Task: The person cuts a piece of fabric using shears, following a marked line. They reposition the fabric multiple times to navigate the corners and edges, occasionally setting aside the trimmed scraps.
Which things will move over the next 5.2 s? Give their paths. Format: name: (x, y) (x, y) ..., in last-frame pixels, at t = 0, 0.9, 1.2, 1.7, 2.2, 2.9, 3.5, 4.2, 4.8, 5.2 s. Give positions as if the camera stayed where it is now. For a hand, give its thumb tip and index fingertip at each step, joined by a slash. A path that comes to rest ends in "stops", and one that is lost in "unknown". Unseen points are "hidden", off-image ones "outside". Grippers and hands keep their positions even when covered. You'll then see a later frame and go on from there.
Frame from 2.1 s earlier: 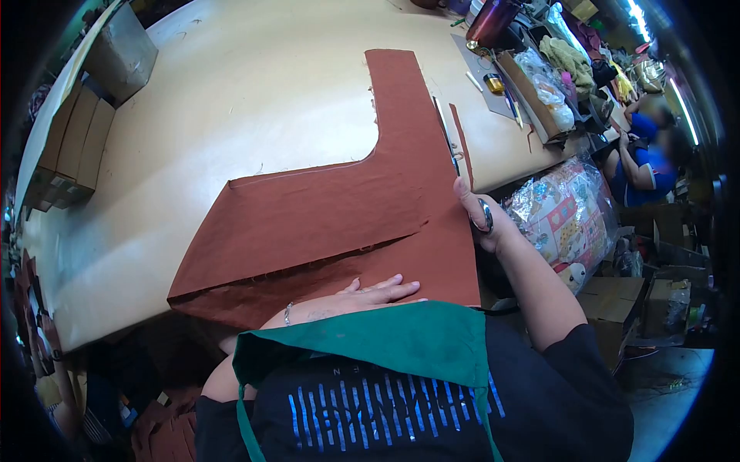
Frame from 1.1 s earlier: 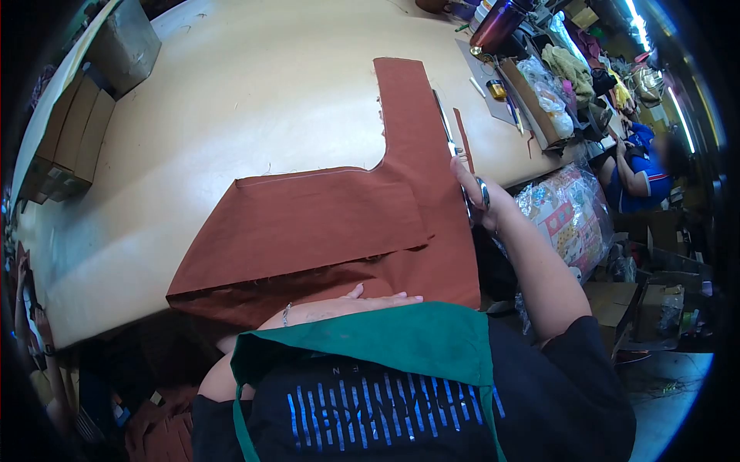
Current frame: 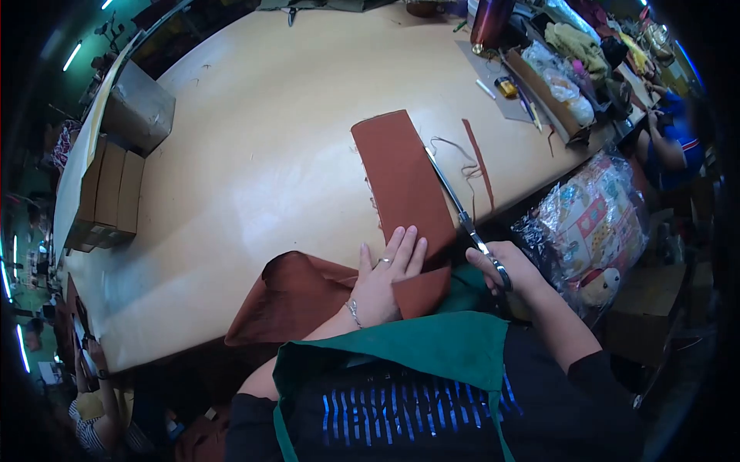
rust-brown U-shaped fabric piece: (376, 237) (407, 209) (406, 209) (407, 211) (413, 213) (414, 214) (413, 213) (446, 220) (243, 190) (263, 182)
large metal tailor's shears: (466, 219) (469, 233) (463, 223) (464, 227) (455, 209) (452, 198) (406, 127) outside (445, 117) (442, 103)
left hand: (418, 287)/(414, 238) (426, 278)/(452, 235) (428, 279)/(457, 240) (430, 282)/(457, 242) (432, 293)/(461, 252) (429, 298)/(458, 259) (419, 285)/(450, 247) (399, 280)/(415, 249) (203, 139)/(212, 112) (271, 213)/(246, 190)
right hand: (463, 251)/(483, 273) (482, 263)/(484, 286) (471, 246)/(471, 273) (465, 255)/(468, 280) (460, 228)/(465, 264) (455, 215)/(467, 253) (434, 173)/(453, 162) (504, 30)/(514, 27) (428, 170)/(439, 166) (436, 147)/(449, 150)

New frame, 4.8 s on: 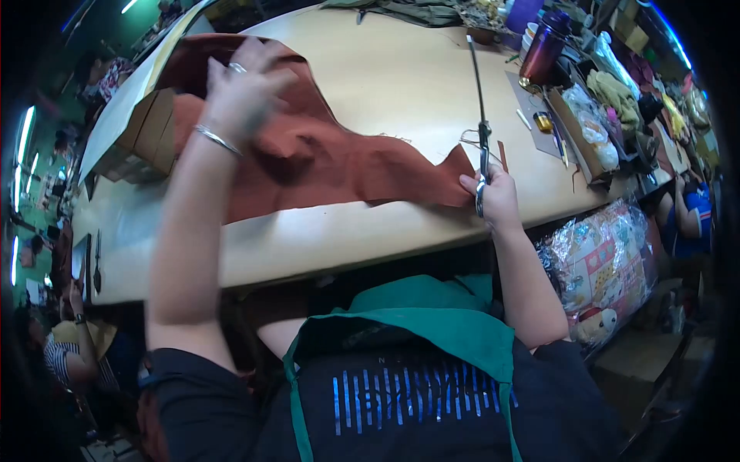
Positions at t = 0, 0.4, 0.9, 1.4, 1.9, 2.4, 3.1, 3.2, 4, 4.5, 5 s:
rust-brown U-shaped fabric piece: (295, 150) (310, 153) (279, 194) (287, 197) (290, 198) (291, 200) hidden hidden hidden (290, 198) (251, 192)
large metal tailor's shears: (483, 133) (483, 122) (503, 228) (504, 266) (487, 242) (488, 242) (484, 231) (484, 231) (480, 218) (482, 225) (533, 164)
left hand: (272, 96)/(285, 76) (309, 183)/(290, 157) (427, 215)/(419, 172) (419, 197)/(423, 180) (428, 210)/(437, 188) (429, 208)/(439, 187) unknown
right hand: (460, 175)/(470, 175) (470, 159)/(481, 165) (510, 263)/(504, 276) (513, 302)/(512, 317) (494, 270)/(494, 296) (491, 271)/(499, 297) (490, 257)/(492, 285) (490, 256)/(494, 286) (486, 239)/(491, 273) (477, 250)/(490, 278) (516, 207)/(540, 205)

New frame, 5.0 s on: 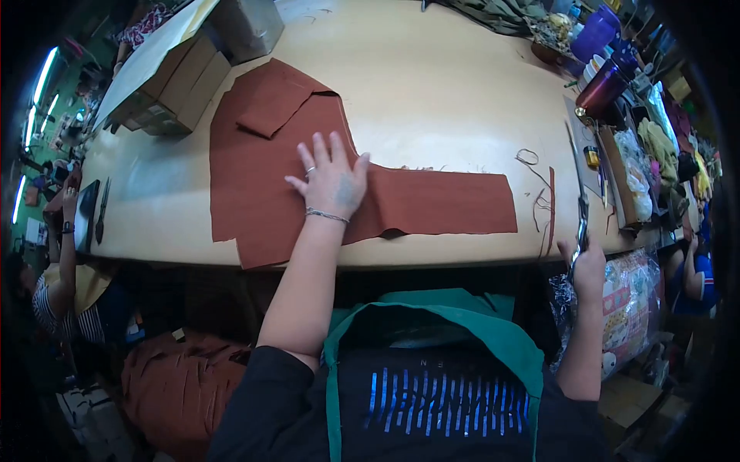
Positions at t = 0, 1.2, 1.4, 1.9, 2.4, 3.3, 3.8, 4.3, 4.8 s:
rust-brown U-shaped fabric piece: (289, 167) (327, 130) (316, 134) (387, 61) (370, 66) (374, 119) (379, 124) stops
large metal tailor's shears: (583, 202) (547, 142) (553, 143) (548, 144) (541, 142) (502, 308) (493, 296) stops
left hand: (371, 161)/(339, 138) (363, 74)/(330, 55) (351, 159)/(311, 145) (391, 95)/(391, 67) (368, 177)/(358, 131) (419, 266)/(436, 242) (423, 278)/(440, 257) unknown
right hand: (558, 241)/(579, 243) (531, 175)/(556, 174) (533, 173)/(556, 175) (531, 174)/(554, 174) (529, 173)/(554, 170) (516, 345)/(514, 351) (507, 326)/(512, 337) (503, 327)/(514, 339) (503, 332)/(513, 340)

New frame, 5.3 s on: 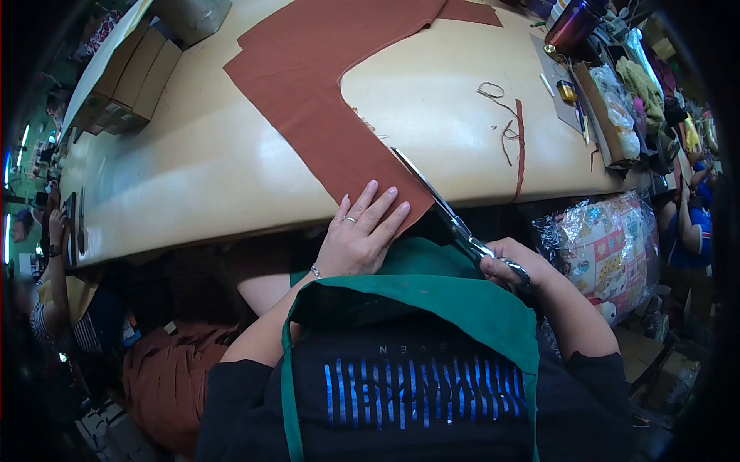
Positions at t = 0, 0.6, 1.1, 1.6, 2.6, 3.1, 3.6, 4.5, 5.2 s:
rust-brown U-shaped fabric piece: (316, 69) (318, 68) (313, 67) (298, 73) (294, 69) (303, 64) (303, 62) (297, 58) (301, 56)
large metal tailor's shears: (458, 228) (457, 228) (450, 220) (451, 221) (449, 220) (450, 221) (449, 221) (453, 218) (498, 199)
right hand: (476, 262)/(493, 276) (473, 268)/(488, 279) (467, 258)/(483, 270) (470, 255)/(485, 270) (470, 253)/(482, 268) (465, 259)/(479, 272) (469, 264)/(479, 272) (468, 254)/(478, 263) (495, 242)/(504, 246)

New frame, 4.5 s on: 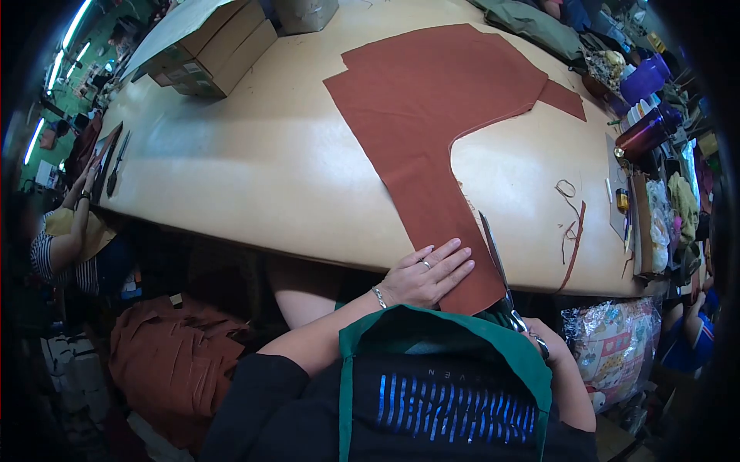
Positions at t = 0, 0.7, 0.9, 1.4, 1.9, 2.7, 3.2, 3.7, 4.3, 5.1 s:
rust-brown U-shaped fabric piece: (425, 110) (430, 110) (441, 108) (427, 101) (413, 94) (440, 130) (442, 136) (443, 143) stops
large metal tailor's shears: (509, 300) (545, 290) (547, 288) (514, 290) (507, 292) (498, 287) (500, 290) stops
left hand: (447, 282)/(469, 262) (439, 291)/(471, 264) (427, 266)/(454, 218) unknown
right hand: (515, 336)/(515, 342) (532, 327)/(536, 330) (538, 328)/(535, 332) (506, 340)/(512, 335) (503, 341)/(513, 334) (512, 328)/(512, 337) (509, 327)/(513, 338) (507, 331)/(515, 341) (509, 335)/(513, 342) (503, 333)/(512, 343)

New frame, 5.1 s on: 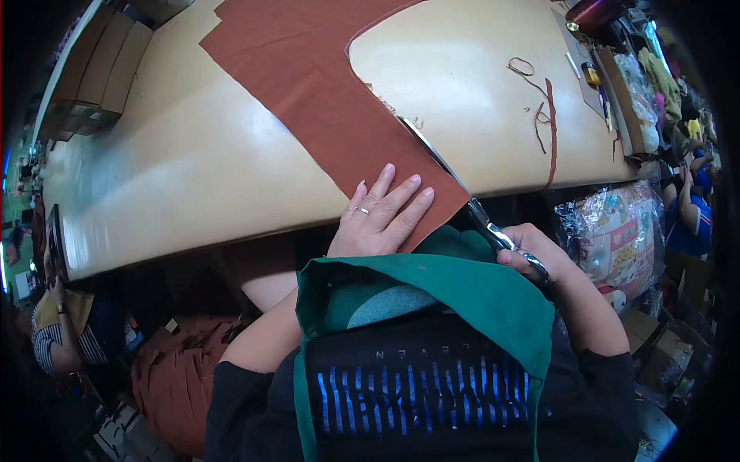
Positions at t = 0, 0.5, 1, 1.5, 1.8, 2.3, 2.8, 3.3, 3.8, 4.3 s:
rust-brown U-shaped fabric piece: (314, 44) (315, 44) (318, 46) (322, 49) (325, 51) (329, 56) (334, 62) (343, 65) (369, 67) (365, 61)
large metal tailor's shears: (476, 209) (477, 212) (475, 206) (475, 208) (473, 202) (472, 198) (460, 181) (469, 190) (488, 207) (501, 217)
right hand: (493, 259)/(508, 265) (491, 264)/(507, 269) (495, 250)/(505, 258) (487, 253)/(504, 263) (493, 247)/(498, 258) (484, 245)/(494, 255) (481, 223)/(475, 238) (488, 238)/(492, 245) (497, 257)/(508, 262) (508, 267)/(523, 273)

